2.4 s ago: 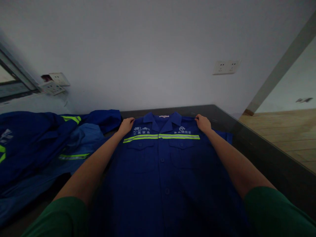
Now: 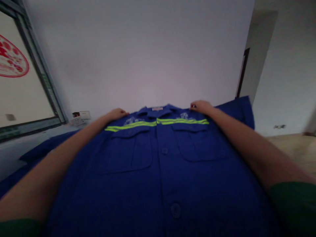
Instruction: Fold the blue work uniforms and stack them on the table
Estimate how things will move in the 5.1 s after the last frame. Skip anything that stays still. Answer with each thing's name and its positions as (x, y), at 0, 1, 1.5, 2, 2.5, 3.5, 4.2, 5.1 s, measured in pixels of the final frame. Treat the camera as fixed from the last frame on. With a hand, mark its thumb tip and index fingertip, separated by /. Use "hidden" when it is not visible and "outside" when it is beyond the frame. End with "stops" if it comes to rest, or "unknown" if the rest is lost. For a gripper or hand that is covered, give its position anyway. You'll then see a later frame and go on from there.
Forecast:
dark blue work shirt with neon stripes: (165, 168) (169, 174) (169, 180) (168, 176) (163, 174) (168, 198) (171, 192) (168, 187)
left hand: (131, 112)/(125, 117) (152, 134)/(152, 131) (129, 147)/(128, 142) (130, 144)/(130, 140) (119, 160)/(125, 153) outside outside outside/(94, 223)
right hand: (190, 129)/(190, 126) (170, 132)/(170, 129) (156, 145)/(157, 139) (157, 140)/(158, 135) (169, 173)/(164, 166) outside outside (200, 188)/(195, 181)

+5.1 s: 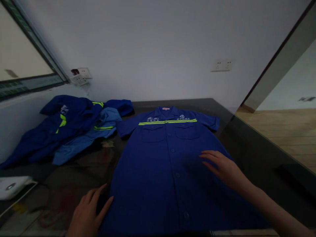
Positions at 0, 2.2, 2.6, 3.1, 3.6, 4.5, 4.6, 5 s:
dark blue work shirt with neon stripes: (173, 161) (182, 162) (183, 162) (183, 160) (180, 152) (178, 148) stops
left hand: (110, 196)/(106, 186) (167, 222)/(175, 222) (165, 225)/(175, 224) (167, 217)/(184, 202) (155, 123)/(157, 122) (159, 113)/(157, 111) (159, 114)/(157, 111) (158, 112)/(161, 110)

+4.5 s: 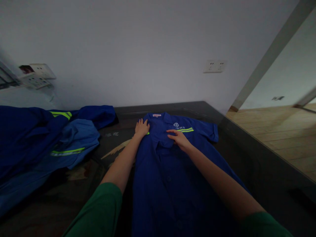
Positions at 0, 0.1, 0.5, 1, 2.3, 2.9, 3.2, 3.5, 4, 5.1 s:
dark blue work shirt with neon stripes: (175, 171) (175, 171) (176, 173) (177, 176) (178, 179) (181, 185) (181, 187) (182, 181) (180, 169) (177, 165)
left hand: (149, 124)/(146, 120) (149, 124)/(146, 120) (147, 124)/(151, 120) (152, 142)/(157, 138) (159, 145)/(161, 144) (157, 148)/(159, 148) (155, 151)/(160, 145) (152, 138)/(152, 131) (148, 123)/(146, 119) (142, 116)/(143, 116)
right hand: (168, 136)/(166, 131) (167, 137)/(165, 131) (167, 141)/(164, 134) (161, 142)/(158, 141) (167, 154)/(162, 151) (163, 166)/(161, 156) (158, 159)/(157, 147) (158, 160)/(158, 148) (159, 158)/(158, 147) (159, 156)/(158, 145)

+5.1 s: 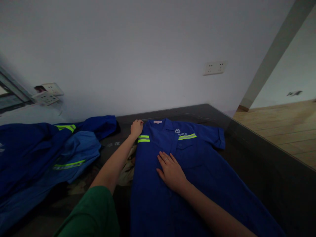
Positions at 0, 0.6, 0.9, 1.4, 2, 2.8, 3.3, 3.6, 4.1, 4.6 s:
dark blue work shirt with neon stripes: (180, 178) (181, 182) (187, 192) (192, 220) (191, 236) outside (189, 235) (188, 234) (184, 222) (184, 222)
left hand: (142, 125)/(143, 124) (148, 129)/(144, 123) (146, 143)/(147, 138) outside/(173, 231) outside unknown
right hand: (157, 169)/(157, 156) (157, 169)/(157, 157) (157, 171)/(157, 158) (157, 174)/(157, 161) (157, 176)/(157, 162) (156, 175)/(156, 162) (158, 175)/(154, 159) (151, 173)/(152, 158) (150, 174)/(154, 157) (150, 177)/(153, 161)

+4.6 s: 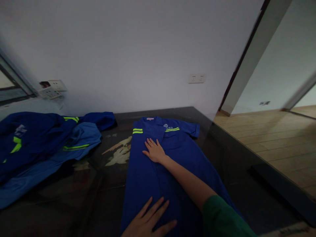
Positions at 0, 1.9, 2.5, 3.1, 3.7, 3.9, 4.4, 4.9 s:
dark blue work shirt with neon stripes: (163, 172) (161, 175) (153, 182) (155, 181) (153, 178) (154, 174) (154, 168) (155, 171)
left hand: (161, 232)/(176, 222) (165, 114)/(166, 114) (143, 135)/(144, 128) (149, 143)/(152, 135) (151, 139)/(152, 137) (151, 138)/(152, 138) (151, 139)/(151, 139) (149, 141)/(151, 139)

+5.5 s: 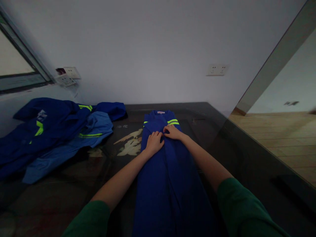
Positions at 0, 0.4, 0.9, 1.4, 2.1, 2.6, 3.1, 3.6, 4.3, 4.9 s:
dark blue work shirt with neon stripes: (166, 168) (166, 171) (167, 177) (168, 178) (166, 163) (167, 161) (166, 155) stops
left hand: (163, 140)/(163, 138) (163, 138)/(165, 138) (168, 133)/(168, 134) (166, 133)/(165, 134) (166, 137)/(165, 135) (165, 133)/(166, 132) (165, 135)/(167, 133) (165, 134)/(167, 132) (164, 132)/(165, 130) (165, 133)/(167, 132)
right hand: (165, 134)/(164, 133) (169, 136)/(167, 132) outside outside (170, 128)/(167, 129) (170, 122)/(170, 121) (170, 118)/(171, 115) (172, 114)/(172, 111) stops

